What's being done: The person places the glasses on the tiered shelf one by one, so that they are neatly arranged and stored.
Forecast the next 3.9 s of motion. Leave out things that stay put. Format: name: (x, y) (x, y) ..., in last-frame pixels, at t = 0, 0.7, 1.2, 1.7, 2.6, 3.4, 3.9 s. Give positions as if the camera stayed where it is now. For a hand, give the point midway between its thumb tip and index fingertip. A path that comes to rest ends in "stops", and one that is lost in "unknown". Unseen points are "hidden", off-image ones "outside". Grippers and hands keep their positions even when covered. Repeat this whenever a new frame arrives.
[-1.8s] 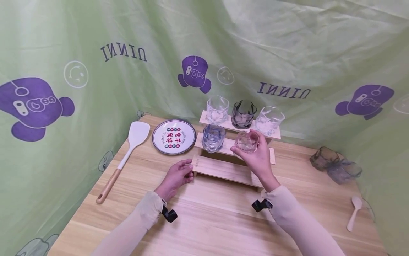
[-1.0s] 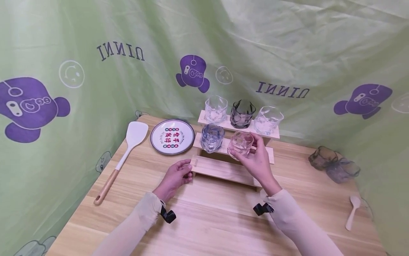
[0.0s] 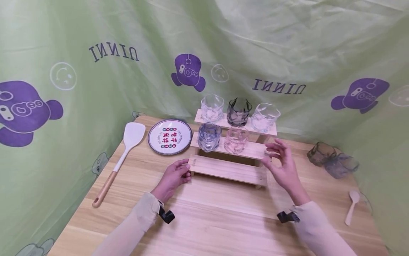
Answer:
blue glass: (341, 166) (341, 166) (342, 165) (339, 167) (309, 175) (304, 176) (305, 176)
right hand: (270, 149) (349, 157) (352, 159) (350, 162) (314, 168) (307, 169) (307, 170)

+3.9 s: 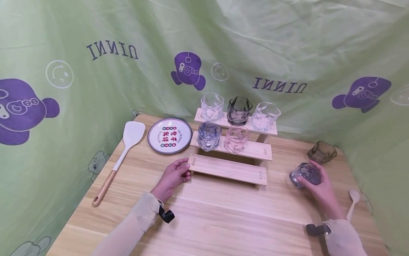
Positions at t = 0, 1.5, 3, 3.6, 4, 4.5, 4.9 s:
blue glass: (305, 176) (265, 146) (262, 144) stops
smoky brown glass: (322, 152) (322, 152) (322, 152) (322, 152) (318, 155) (312, 160) (309, 162)
right hand: (307, 169) (263, 139) (279, 140) (331, 141) (327, 147) (315, 151) (311, 156)

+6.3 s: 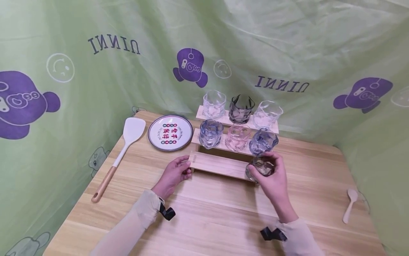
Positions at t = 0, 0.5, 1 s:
smoky brown glass: (260, 169) (236, 167) hidden
right hand: (258, 162) (232, 163) unknown

